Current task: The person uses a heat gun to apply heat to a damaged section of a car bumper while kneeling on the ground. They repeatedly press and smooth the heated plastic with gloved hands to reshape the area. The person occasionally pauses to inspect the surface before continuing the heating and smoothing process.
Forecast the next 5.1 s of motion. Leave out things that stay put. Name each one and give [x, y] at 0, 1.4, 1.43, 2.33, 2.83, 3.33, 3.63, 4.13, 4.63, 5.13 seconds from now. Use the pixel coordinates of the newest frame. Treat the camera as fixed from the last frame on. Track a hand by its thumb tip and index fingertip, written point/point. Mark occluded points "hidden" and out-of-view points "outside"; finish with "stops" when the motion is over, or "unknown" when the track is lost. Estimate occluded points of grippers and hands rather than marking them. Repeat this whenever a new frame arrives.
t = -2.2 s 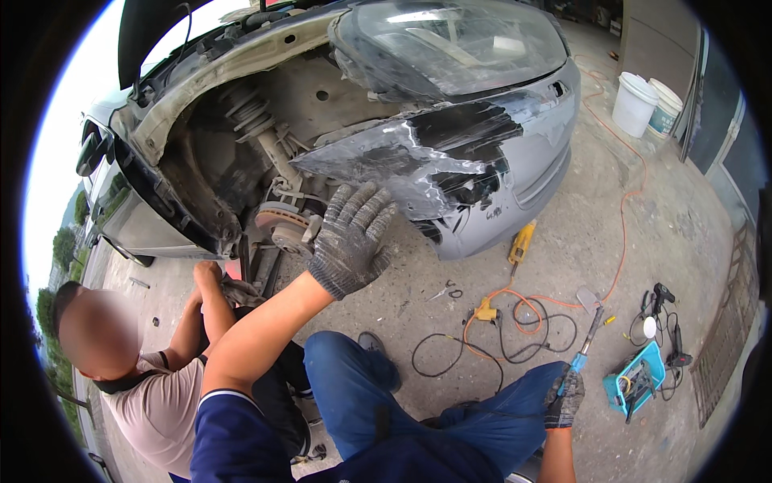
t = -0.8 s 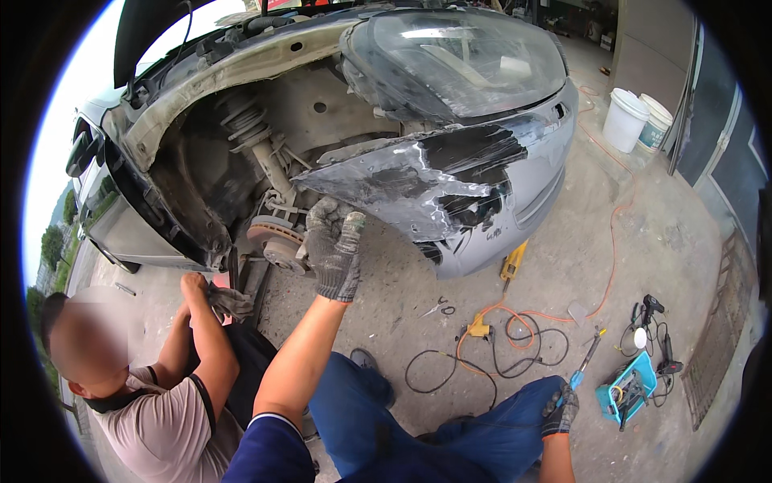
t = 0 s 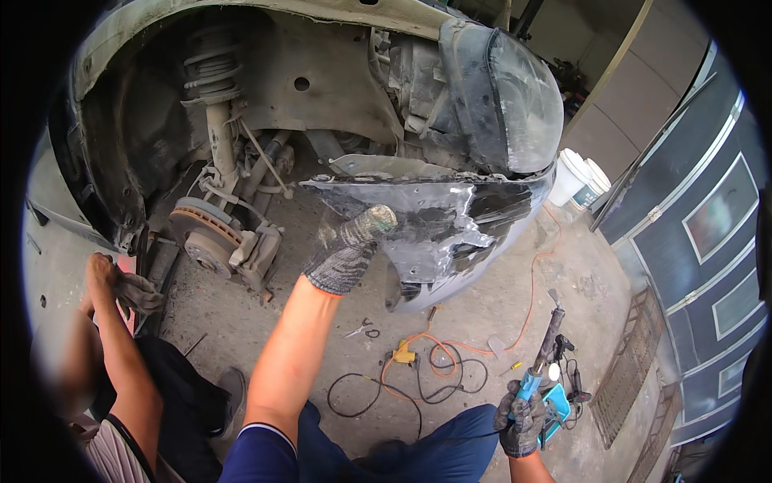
blue-handled plastic welding iron: [540, 360] [427, 314] [427, 313] [432, 305] [435, 293] [437, 289] [437, 295] [438, 291] [441, 283] [438, 281]
left hand: [388, 216]/[381, 179] [345, 202]/[363, 181] [347, 202]/[361, 177] [341, 202]/[356, 181] [338, 200]/[361, 187] [341, 200]/[363, 183] [335, 196]/[358, 182] [335, 199]/[358, 184] [334, 200]/[360, 189] [328, 200]/[353, 184]
right hand: [521, 399]/[514, 386] [427, 358]/[422, 347] [427, 357]/[421, 347] [436, 344]/[431, 343] [440, 326]/[439, 318] [445, 320]/[441, 309] [444, 326]/[442, 319] [447, 323]/[443, 312] [449, 312]/[449, 302] [446, 309]/[447, 296]

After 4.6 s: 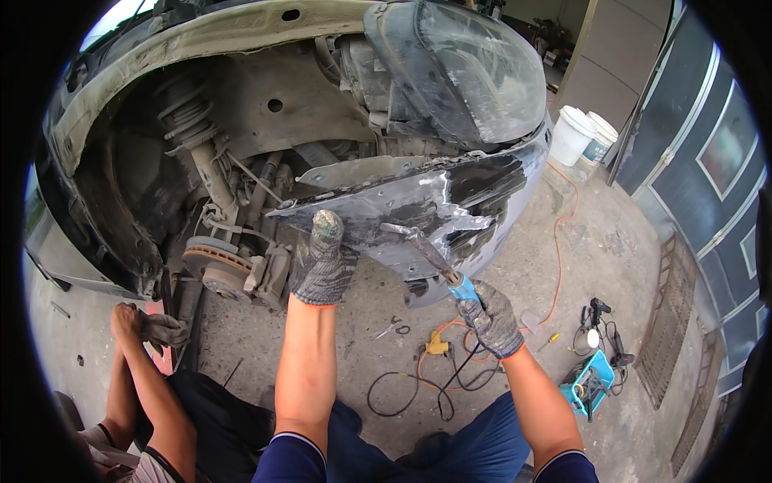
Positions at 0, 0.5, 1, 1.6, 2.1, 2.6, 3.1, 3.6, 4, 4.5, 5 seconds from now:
blue-handled plastic welding iron: [449, 273] [446, 271] [449, 278] [457, 277] [442, 284] [441, 281] [445, 283] [438, 284] stops
left hand: [312, 216]/[341, 197] [308, 217]/[336, 194] [307, 215]/[342, 195] [313, 215]/[338, 183] [306, 214]/[338, 194] [311, 215]/[338, 185] [308, 214]/[342, 190] [309, 215]/[340, 188] [309, 215]/[343, 188] [309, 213]/[345, 181] [311, 214]/[345, 180]
right hand: [461, 302]/[461, 291] [458, 299]/[459, 285] [460, 306]/[457, 295] [463, 307]/[460, 295] [453, 311]/[452, 298] [452, 310]/[451, 296] [451, 311]/[451, 298] [448, 311]/[451, 305] [448, 313]/[449, 298] [449, 313]/[452, 306] [448, 319]/[450, 308]

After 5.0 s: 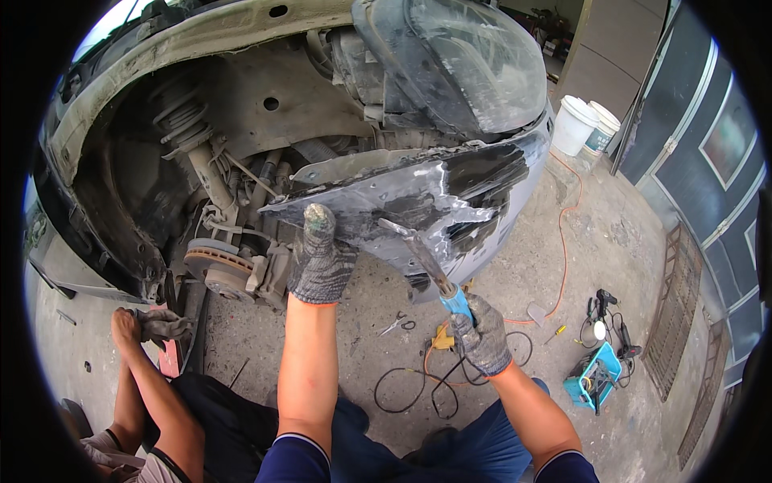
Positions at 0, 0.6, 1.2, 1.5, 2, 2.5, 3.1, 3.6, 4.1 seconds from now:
blue-handled plastic welding iron: [443, 285] [439, 287] [441, 289] [432, 287] [445, 297] [506, 342] [515, 345] [565, 335] [587, 345]
left hand: [306, 213]/[342, 176] [313, 219]/[339, 179] [309, 219]/[341, 187] [300, 219]/[329, 186] [284, 213]/[319, 182] [356, 209]/[312, 185] [391, 222]/[359, 194] [367, 215]/[336, 194] [344, 226]/[335, 192]
right hand: [452, 315]/[454, 304] [449, 318]/[451, 306] [449, 318]/[448, 303] [442, 321]/[446, 304] [450, 332]/[450, 317] [504, 368]/[499, 367] [510, 371]/[504, 368] [552, 360]/[545, 354] [577, 361]/[568, 360]

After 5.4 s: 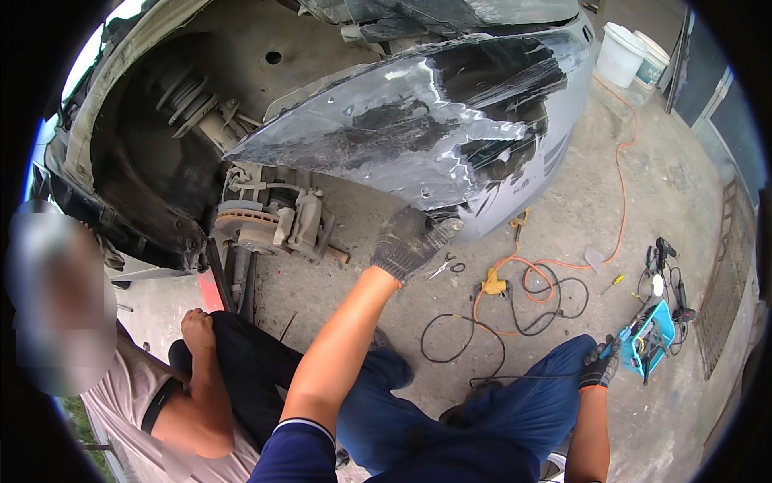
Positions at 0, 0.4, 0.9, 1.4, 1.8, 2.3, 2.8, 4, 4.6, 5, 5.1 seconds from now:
blue-handled plastic welding iron: [630, 326] [628, 318] [625, 322] [626, 323] [625, 318] [575, 310] [508, 268] [518, 223] [520, 223] stops
left hand: [458, 228]/[438, 214] [427, 216]/[410, 203] [407, 183]/[394, 186] [374, 187]/[377, 156] [379, 183]/[383, 155] [408, 189]/[384, 145] [409, 189]/[380, 136] [397, 182]/[392, 147] [405, 187]/[391, 144] [413, 189]/[380, 137] [413, 188]/[380, 133]
right hand: [619, 339]/[610, 337] [611, 341]/[603, 336] [611, 342]/[601, 336] [610, 342]/[602, 338] [609, 342]/[602, 338] [571, 340]/[566, 331] [524, 305]/[528, 288] [538, 246]/[539, 227] [538, 248]/[541, 226] stops

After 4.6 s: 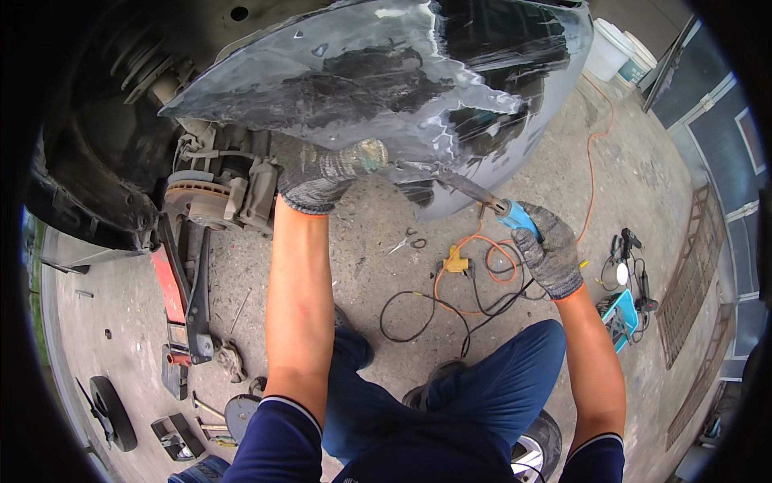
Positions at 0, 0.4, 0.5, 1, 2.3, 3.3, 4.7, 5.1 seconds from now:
blue-handled plastic welding iron: [497, 204] [498, 205] [500, 208] [525, 234] [490, 223] [490, 208] [496, 207] [496, 207]
left hand: [375, 157]/[361, 107] [383, 159]/[348, 98] [383, 158]/[348, 94] [367, 150]/[357, 125] [383, 160]/[357, 95] [365, 141]/[361, 99] [379, 153]/[362, 97] [378, 157]/[351, 89]
right hand: [516, 232]/[519, 209] [517, 233]/[522, 209] [519, 236]/[523, 213] [538, 265]/[542, 244] [507, 254]/[510, 231] [506, 236]/[510, 213] [512, 234]/[516, 209] [512, 233]/[515, 211]

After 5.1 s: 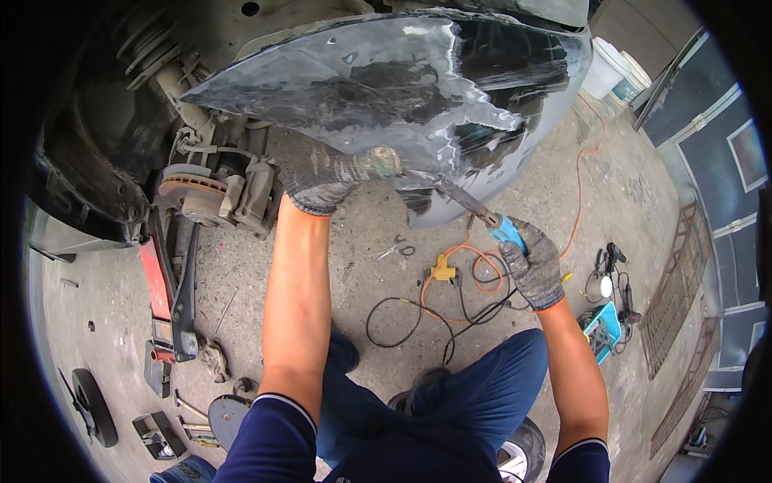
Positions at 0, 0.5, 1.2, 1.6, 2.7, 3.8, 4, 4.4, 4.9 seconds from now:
blue-handled plastic welding iron: [490, 217] [491, 221] [515, 215] [511, 207] [494, 218] [491, 223] [485, 219] stops
left hand: [383, 163]/[358, 95] [382, 159]/[362, 108] [419, 159]/[429, 104] [420, 155]/[424, 104] [406, 163]/[407, 106] [395, 163]/[373, 103] [394, 163]/[372, 96] [396, 163]/[374, 97] [395, 160]/[379, 100]
right hand: [503, 243]/[508, 222] [506, 249]/[510, 227] [520, 239]/[523, 228] [522, 238]/[518, 223] [505, 245]/[507, 229] [505, 251]/[508, 233] [502, 244]/[504, 227] [498, 240]/[500, 223] [496, 242]/[500, 224]

